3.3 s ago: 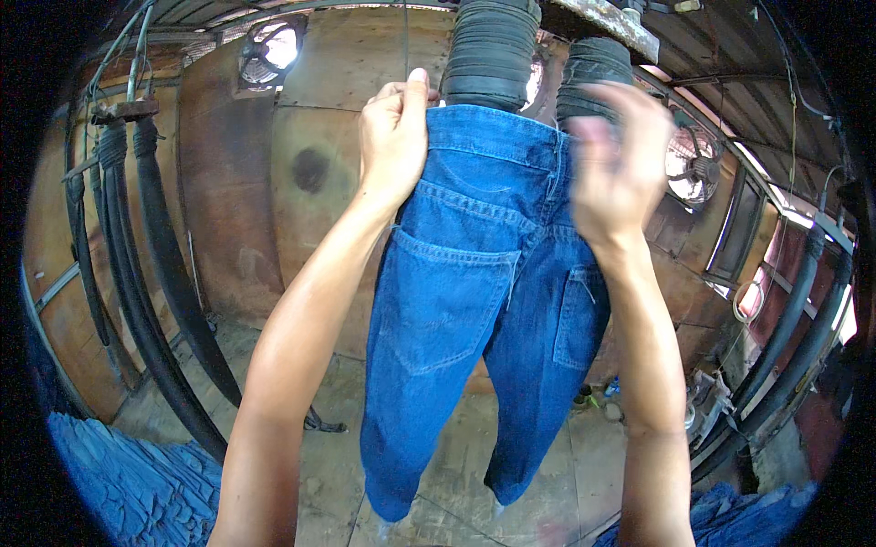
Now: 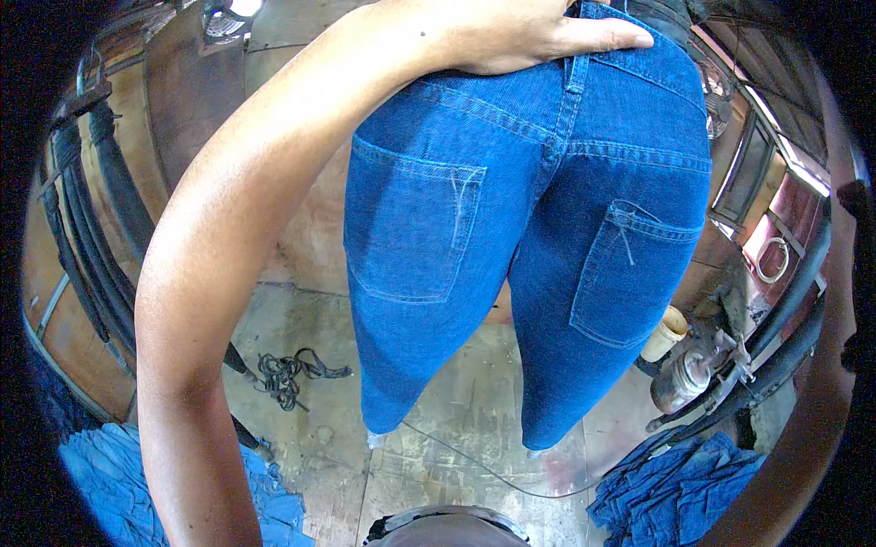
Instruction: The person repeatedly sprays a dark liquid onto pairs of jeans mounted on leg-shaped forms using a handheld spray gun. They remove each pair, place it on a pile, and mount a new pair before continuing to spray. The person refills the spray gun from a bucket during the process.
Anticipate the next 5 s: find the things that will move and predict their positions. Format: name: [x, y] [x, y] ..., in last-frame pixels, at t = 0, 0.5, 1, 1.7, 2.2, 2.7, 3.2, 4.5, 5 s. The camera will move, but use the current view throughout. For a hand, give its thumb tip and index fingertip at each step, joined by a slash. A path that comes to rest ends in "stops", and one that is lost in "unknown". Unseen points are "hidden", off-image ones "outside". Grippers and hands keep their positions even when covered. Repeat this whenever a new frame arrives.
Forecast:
blue jeans: [527, 205] [535, 218] [579, 292] stops
metal spray gun: [725, 350] [725, 350] [725, 350] [750, 348] [744, 272] [708, 241] [675, 239] [685, 251] [686, 237]
metal spray gun canister: [682, 382] [682, 382] [682, 382] [714, 373] [715, 295] [688, 256] [638, 262] [662, 267] [666, 260]
left hand: [632, 47]/[570, 8] [661, 71]/[583, 24] [645, 392]/[639, 354] [762, 277]/[749, 276] [693, 210]/[689, 207] [594, 272]/[550, 234] [622, 262]/[623, 265] [641, 268]/[652, 271] [647, 266]/[658, 271]

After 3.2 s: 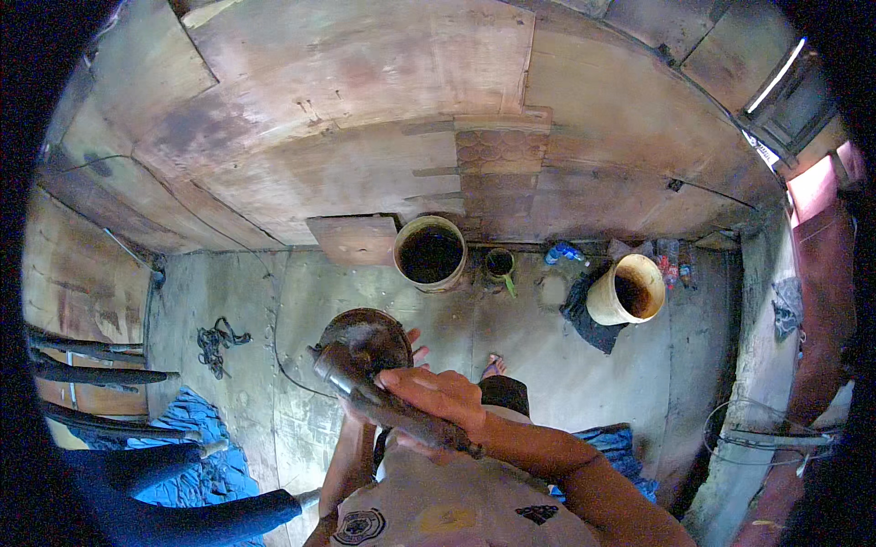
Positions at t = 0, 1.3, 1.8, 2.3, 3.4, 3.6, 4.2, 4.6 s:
metal spray gun: [387, 399] [531, 356] [602, 260] [618, 206] [676, 225] [676, 251] [655, 267] [653, 270]
metal spray gun canister: [365, 353] [496, 324] [548, 279] [566, 239] [538, 243] [519, 263] [477, 293] [470, 308]
left hand: [329, 345]/[372, 322] [459, 300]/[506, 295] [513, 265]/[552, 269] [534, 218]/[570, 221] [516, 234]/[539, 232] [504, 249]/[524, 248] [477, 282]/[490, 278] [471, 291]/[485, 287]
right hand: [393, 438]/[384, 366] [543, 411]/[502, 341] [598, 286]/[577, 263] [626, 252]/[603, 227] [704, 248]/[684, 226] [701, 259]/[689, 249] [669, 259]/[662, 267] [659, 261]/[658, 268]

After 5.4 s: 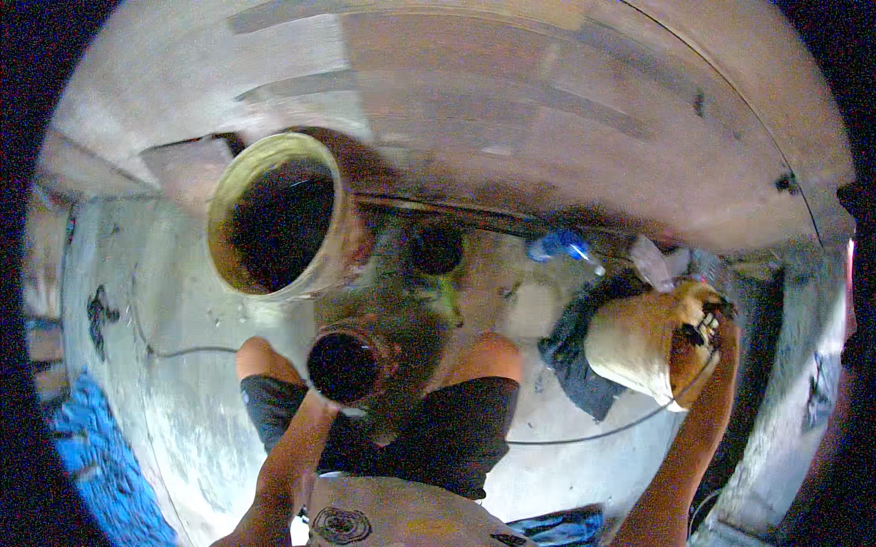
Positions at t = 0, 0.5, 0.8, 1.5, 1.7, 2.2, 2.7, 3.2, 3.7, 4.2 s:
metal spray gun canister: [348, 364] [332, 359] [338, 354] [370, 309] [366, 309] [315, 348] [286, 355] [281, 356] [268, 349] [260, 334]
green plastic ladle: [438, 254] [438, 254] [438, 254] [438, 254] [438, 254] [455, 245] [379, 156] [293, 211] [299, 226] [281, 219]
small strainer with blue handle: hidden hidden [432, 249] [366, 306] [344, 318] [315, 348] [285, 356] [282, 357] [268, 347] [259, 326]
left hand: [331, 326]/[372, 317] [304, 327]/[346, 314] [303, 330]/[342, 316] [334, 303]/[370, 290] [333, 302]/[369, 288] [286, 334]/[328, 321] [259, 343]/[292, 326] [251, 354]/[281, 332] [240, 351]/[265, 329] [227, 344]/[256, 316]
right hand: [708, 315]/[712, 316] [464, 244]/[473, 234] [422, 236]/[438, 234] [421, 370]/[410, 361] [369, 405]/[366, 392] [469, 292]/[478, 282] [409, 263]/[424, 236] [320, 231]/[320, 225] [317, 247]/[320, 240] [320, 236]/[322, 233]

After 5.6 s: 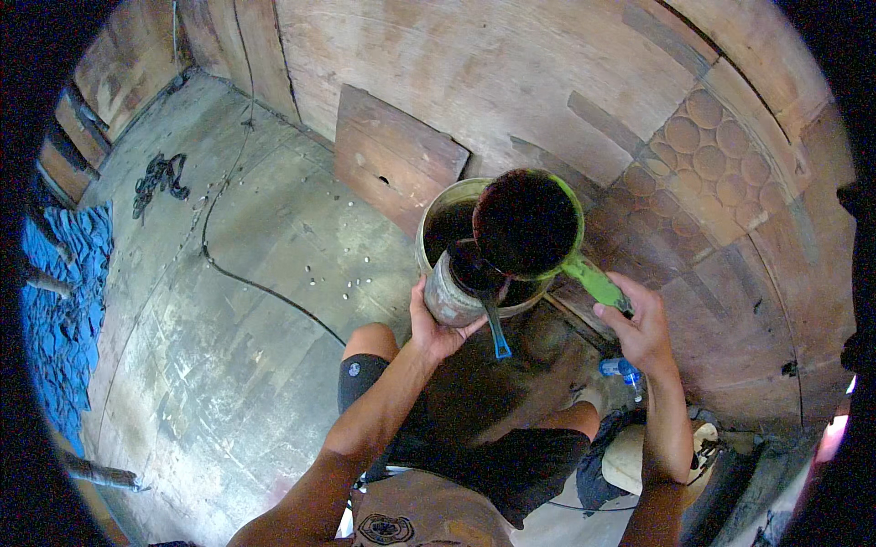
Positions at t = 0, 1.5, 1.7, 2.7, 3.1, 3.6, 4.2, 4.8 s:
metal spray gun canister: [463, 284] [469, 274] [470, 276] [471, 276] [465, 278] [436, 335] [447, 361] [465, 359]
green plastic ladle: [531, 228] [535, 215] [534, 215] [533, 213] [532, 209] [493, 243] [478, 237] [564, 245]
small strainer with blue handle: [478, 275] [484, 264] [485, 265] [484, 266] [473, 269] [441, 330] [453, 359] [473, 356]
left hand: [422, 275]/[462, 272] [429, 263]/[471, 261] [430, 262]/[471, 260] [430, 264]/[472, 260] [422, 269]/[463, 264] [396, 317]/[442, 312] [419, 336]/[464, 339] [438, 329]/[484, 338]
right hand: [596, 309]/[602, 278] [606, 300]/[616, 267] [606, 300]/[616, 268] [606, 302]/[616, 270] [595, 297]/[601, 269] [526, 276]/[527, 263] [500, 279]/[498, 270] [584, 326]/[593, 304]

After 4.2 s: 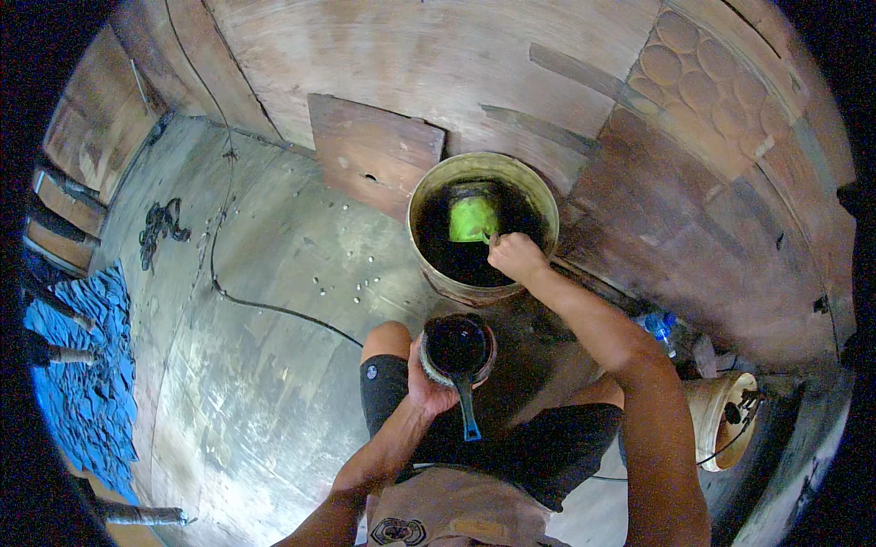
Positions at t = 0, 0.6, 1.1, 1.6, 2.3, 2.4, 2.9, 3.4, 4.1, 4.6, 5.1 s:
metal spray gun: [750, 401] [750, 401] [750, 401] [750, 401] [750, 401] [750, 401] [750, 401] [750, 401] [744, 405] [776, 381] [811, 295]
metal spray gun canister: [457, 351] [475, 346] [496, 355] [522, 340] [543, 325] [542, 326] [526, 340] [521, 360] [523, 366] [558, 356] [597, 336]
green plastic ladle: [474, 216] [561, 209] [584, 290] [579, 303] stops
small strainer with blue handle: [458, 350] [477, 345] [500, 354] [527, 339] [559, 327] [556, 328] [577, 303] [578, 298] [578, 298] [578, 298] hidden
left hand: [424, 330]/[471, 326] [443, 320]/[492, 320] [468, 329]/[516, 335] [487, 311]/[537, 320] [513, 300]/[552, 303] [514, 300]/[552, 303] [505, 316]/[541, 323] [518, 334]/[546, 337] [522, 338]/[546, 337] [536, 329]/[567, 331] [569, 314]/[595, 314]
right hand: [503, 255]/[499, 246] [593, 293]/[600, 268] [568, 329]/[574, 327] [577, 353]/[583, 344] [546, 390]/[549, 383] [548, 391]/[550, 384] [574, 326]/[571, 325] [743, 387]/[751, 386] [751, 391]/[747, 394] [786, 373]/[781, 373] [815, 305]/[804, 308]

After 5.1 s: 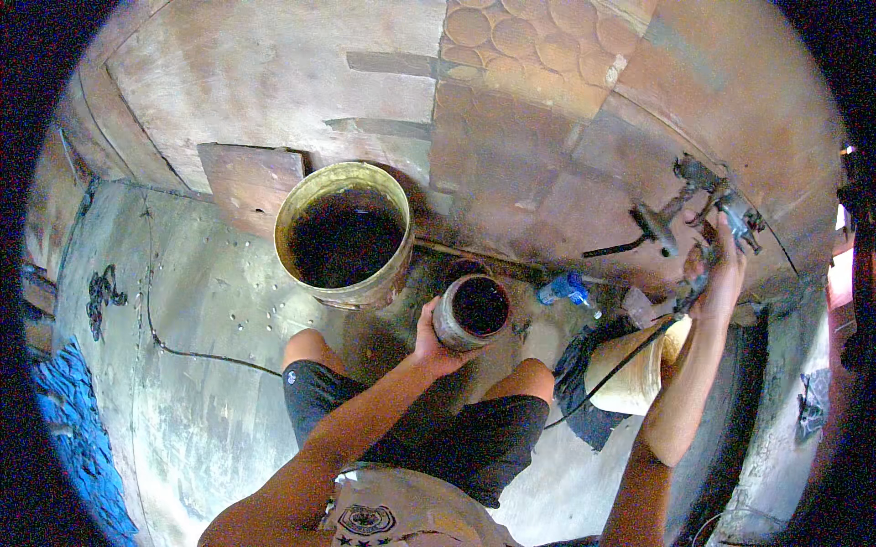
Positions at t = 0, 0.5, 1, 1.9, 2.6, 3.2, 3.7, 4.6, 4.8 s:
metal spray gun: [712, 205] [552, 236] [527, 256] [559, 451] hidden hidden [128, 414] hidden hidden
metal spray gun canister: [472, 312] [457, 307] [458, 315] [450, 408] hidden hidden [196, 510] hidden hidden
left hand: [434, 296]/[468, 291] [418, 291]/[457, 284] [412, 299]/[462, 295] [392, 337]/[471, 352] unknown
right hand: [721, 215]/[708, 223] [559, 263]/[544, 255] [534, 283]/[521, 263] [527, 504]/[528, 436] unknown

